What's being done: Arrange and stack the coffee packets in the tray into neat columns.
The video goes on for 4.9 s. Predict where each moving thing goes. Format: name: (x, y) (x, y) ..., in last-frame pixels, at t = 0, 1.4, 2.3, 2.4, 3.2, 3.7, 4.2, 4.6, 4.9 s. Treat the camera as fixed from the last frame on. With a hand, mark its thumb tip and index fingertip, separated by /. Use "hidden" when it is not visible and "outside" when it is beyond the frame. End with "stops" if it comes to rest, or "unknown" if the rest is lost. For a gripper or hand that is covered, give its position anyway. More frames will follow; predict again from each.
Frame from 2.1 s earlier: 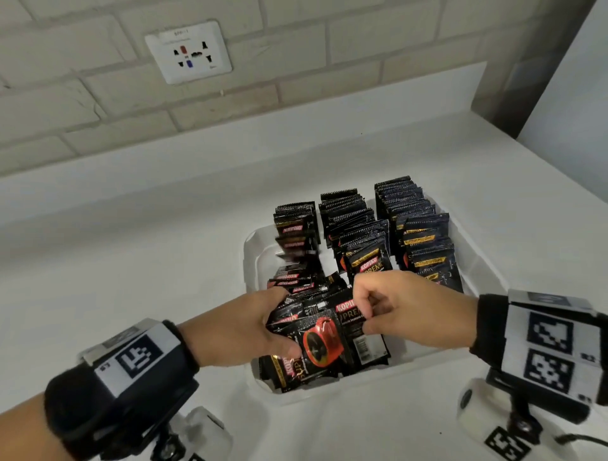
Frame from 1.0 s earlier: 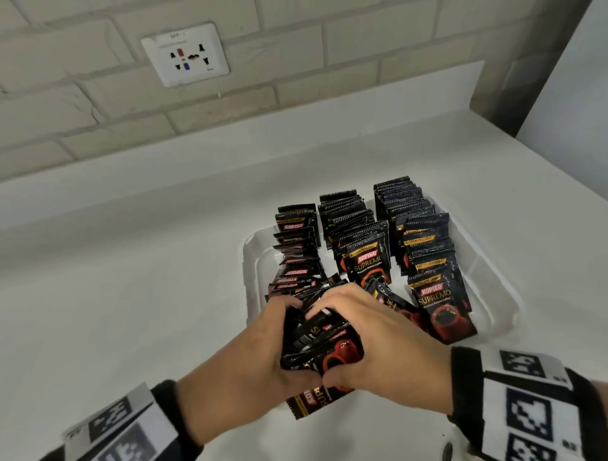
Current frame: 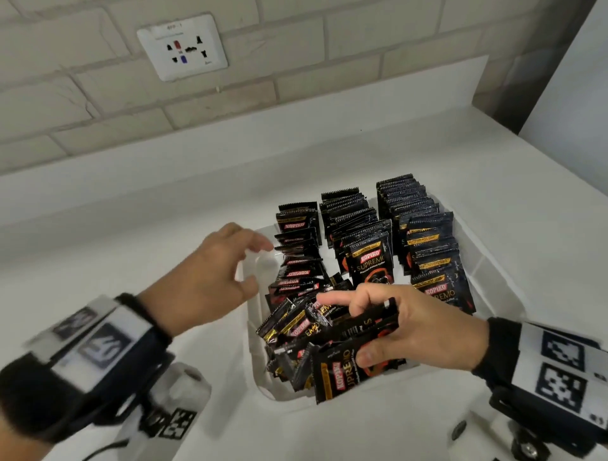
bunch of black coffee packets: (353, 356) (349, 352) (375, 271) (372, 272) (205, 277) (290, 299) (265, 291) (262, 290) (258, 288)
black coffee packet: hidden hidden hidden hidden (413, 330) (413, 330) (406, 333) (400, 344) (387, 352)
left hand: (261, 276)/(282, 246) (297, 232)/(300, 198) (371, 283)/(331, 222) (385, 279)/(341, 232) (194, 293)/(200, 264) (316, 312)/(271, 264) (278, 328)/(246, 264) (272, 330)/(247, 261) (273, 326)/(246, 260)
right hand: (354, 364)/(358, 333) (351, 359)/(348, 324) (403, 287)/(364, 245) (375, 288)/(359, 246) (423, 301)/(409, 299) (343, 296)/(335, 266) (395, 303)/(380, 306) (376, 313)/(356, 315) (371, 313)/(347, 313)

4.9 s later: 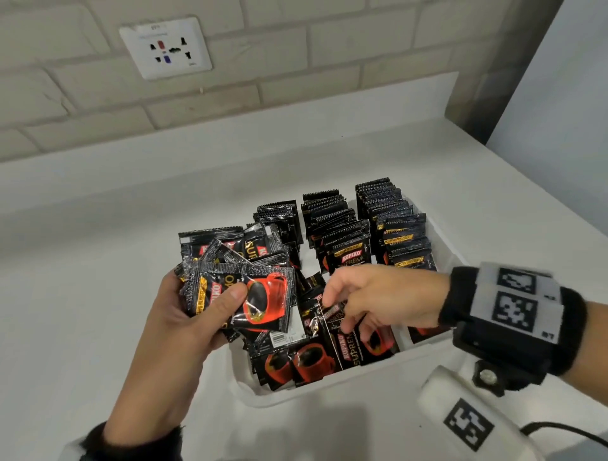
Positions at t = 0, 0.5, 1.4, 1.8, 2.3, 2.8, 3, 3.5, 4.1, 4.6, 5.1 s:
bunch of black coffee packets: (239, 280) (295, 279) (319, 293) (304, 277) (302, 282) (302, 282) (263, 272) (185, 272) (178, 268) stops
small stack of black coffee packets: hidden hidden hidden hidden hidden (352, 228) (372, 208) (320, 222) (268, 240) (261, 245) (267, 251)
small stack of black coffee packets: hidden hidden hidden hidden hidden hidden (302, 321) (234, 316) (232, 312) stops
left hand: (253, 314)/(227, 256) (315, 293)/(282, 246) (304, 271)/(308, 261) (308, 267)/(305, 251) (284, 269)/(299, 261) (300, 270)/(311, 256) (255, 264)/(257, 248) (171, 275)/(164, 260) (166, 269)/(165, 245) (166, 270)/(167, 253) (168, 268)/(169, 248)
right hand: (349, 308)/(326, 308) (303, 305)/(309, 245) (321, 293)/(329, 271) (300, 307)/(309, 256) (301, 294)/(322, 282) (344, 201)/(333, 195) (365, 181)/(360, 170) (298, 195)/(302, 200) (267, 231)/(268, 222) (265, 247)/(262, 234) (268, 242)/(274, 223)

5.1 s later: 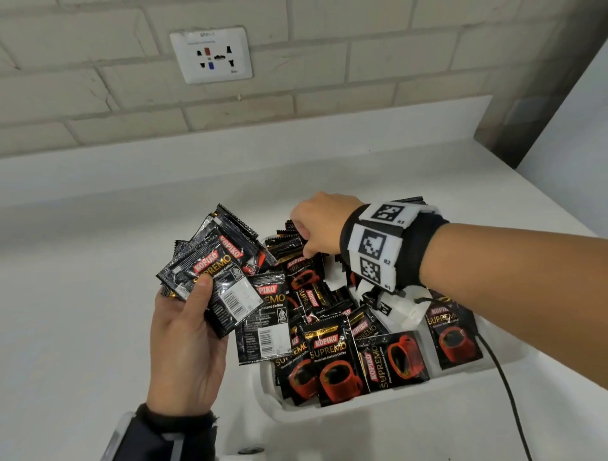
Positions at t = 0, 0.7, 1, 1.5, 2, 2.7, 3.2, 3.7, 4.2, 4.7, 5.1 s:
bunch of black coffee packets: (217, 271) (270, 241) (265, 251) (294, 245) (297, 256) (295, 259) (295, 267) (292, 266) (273, 257) (193, 238) (201, 237)
small stack of black coffee packets: (262, 318) (325, 293) (371, 262) (345, 287) (383, 269) (343, 276) (331, 288) (345, 310) (326, 288) (298, 250) (283, 268)
black coffee packet: hidden hidden hidden hidden hidden hidden hidden hidden hidden (170, 238) (183, 237)
left hand: (204, 271)/(206, 252) (265, 244)/(264, 228) (267, 250)/(261, 236) (320, 268)/(297, 235) (291, 259)/(283, 247) (313, 268)/(307, 243) (322, 280)/(317, 248) (333, 299)/(327, 259) (288, 268)/(302, 247) (167, 248)/(188, 230) (179, 246)/(196, 237)
right hand: (299, 252)/(304, 233) (317, 304)/(332, 302) (361, 276)/(365, 272) (324, 286)/(335, 266) (358, 261)/(366, 246) (341, 259)/(325, 231) (334, 275)/(310, 251) (328, 285)/(317, 248) (318, 270)/(300, 249) (305, 229)/(288, 228) (292, 263)/(284, 257)

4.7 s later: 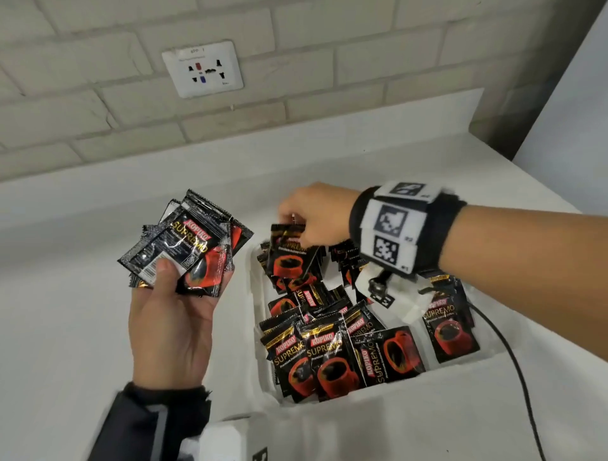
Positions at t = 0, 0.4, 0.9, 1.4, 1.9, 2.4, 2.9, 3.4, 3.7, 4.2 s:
bunch of black coffee packets: (188, 245) (196, 245) (205, 248) (217, 252) (243, 247) (299, 247) (224, 242) (269, 254) (308, 245) (319, 248)
small stack of black coffee packets: (288, 252) (277, 270) (274, 271) (288, 276) (299, 274) (299, 274) (299, 274) hidden hidden hidden
black coffee packet: (166, 247) (179, 245) (187, 248) (201, 250) (239, 243) (349, 252) (393, 276) (383, 283) hidden hidden
left hand: (164, 256)/(183, 239) (175, 253)/(192, 245) (184, 254)/(198, 237) (196, 256)/(210, 241) (230, 248)/(239, 227) (300, 252)/(305, 235) (209, 249)/(210, 224) (255, 258)/(255, 244) (310, 251)/(294, 231) (289, 241)/(297, 239)
right hand: (297, 232)/(281, 231) (287, 265)/(279, 259) (287, 257)/(292, 262) (300, 287)/(310, 250) (292, 235)/(297, 219) (360, 252)/(362, 225) (387, 261)/(379, 257) (377, 250)/(375, 235) (347, 272)/(357, 269) (363, 277)/(360, 272)

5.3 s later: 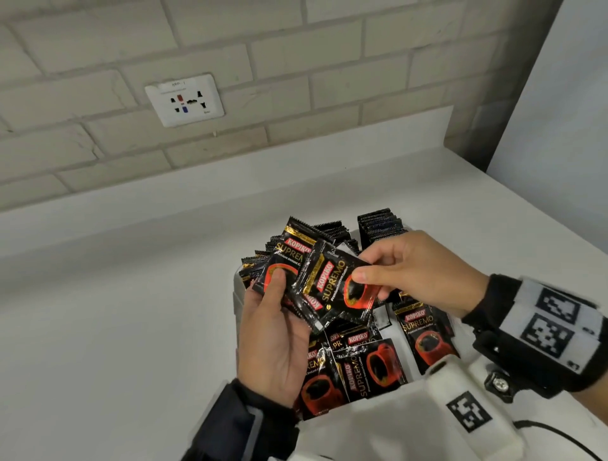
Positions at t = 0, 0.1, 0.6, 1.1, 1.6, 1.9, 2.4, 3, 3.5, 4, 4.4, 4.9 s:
bunch of black coffee packets: (328, 280) (345, 269) (355, 253) (378, 223) (338, 305) (334, 294) (393, 268) (366, 377) (359, 381) (426, 319) (428, 329) (408, 278)
small stack of black coffee packets: (288, 259) (284, 263) (291, 272) (296, 272) (299, 260) (300, 258) (270, 292) (330, 332) (323, 336) (281, 291) (281, 297) (276, 298)
black coffee packet: (339, 280) (352, 264) (367, 243) (391, 219) (349, 297) (345, 288) (405, 263) (368, 374) (359, 378) (430, 317) (432, 327) (417, 275)
left hand: (281, 269)/(286, 260) (272, 267)/(279, 259) (281, 268)/(284, 256) (284, 277)/(260, 258) (312, 293)/(283, 259) (325, 301)/(306, 259) (268, 297)/(273, 286) (338, 333)/(342, 324) (339, 347)/(345, 335) (281, 267)/(286, 259) (282, 278)/(278, 279) (288, 255)/(282, 229)
right hand: (349, 275)/(344, 274) (363, 263)/(359, 260) (401, 260)/(374, 254) (404, 227)/(389, 202) (378, 309)/(345, 294) (365, 295)/(345, 289) (417, 266)/(396, 249) (355, 342)/(337, 350) (351, 345)/(334, 355) (449, 320)/(412, 294) (451, 309)/(417, 300) (448, 295)/(407, 268)

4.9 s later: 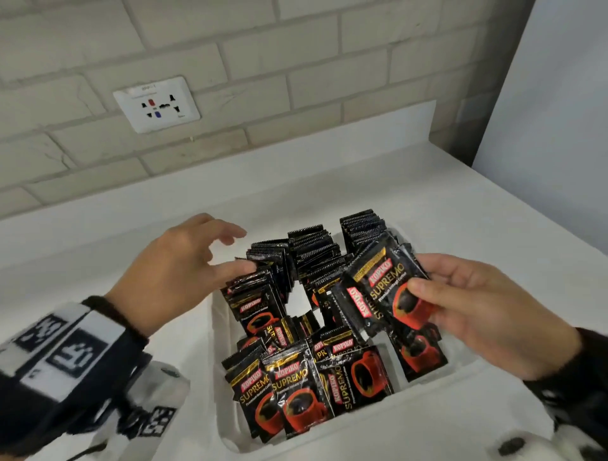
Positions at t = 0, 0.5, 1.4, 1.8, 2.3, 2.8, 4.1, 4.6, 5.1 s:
bunch of black coffee packets: (385, 287) (333, 285) (310, 278) (261, 268) (185, 272) (167, 290) (164, 289) (246, 273) (292, 270)
black coffee packet: (394, 283) (350, 278) (377, 291) (400, 261) (384, 269) (296, 278) (252, 301) hidden hidden
left hand: (261, 267)/(256, 238) (318, 306)/(319, 290) (325, 287)/(318, 272) (259, 271)/(258, 258) (182, 278)/(182, 275) (154, 285)/(147, 274) (154, 282)/(157, 281) (247, 277)/(241, 266) (286, 277)/(276, 248)
right hand: (424, 306)/(386, 275) (366, 281)/(356, 257) (390, 289)/(392, 273) (426, 274)/(423, 245) (376, 261)/(376, 253) (279, 263)/(281, 258) (261, 312)/(252, 285) (241, 330)/(236, 269) (293, 294)/(281, 263)

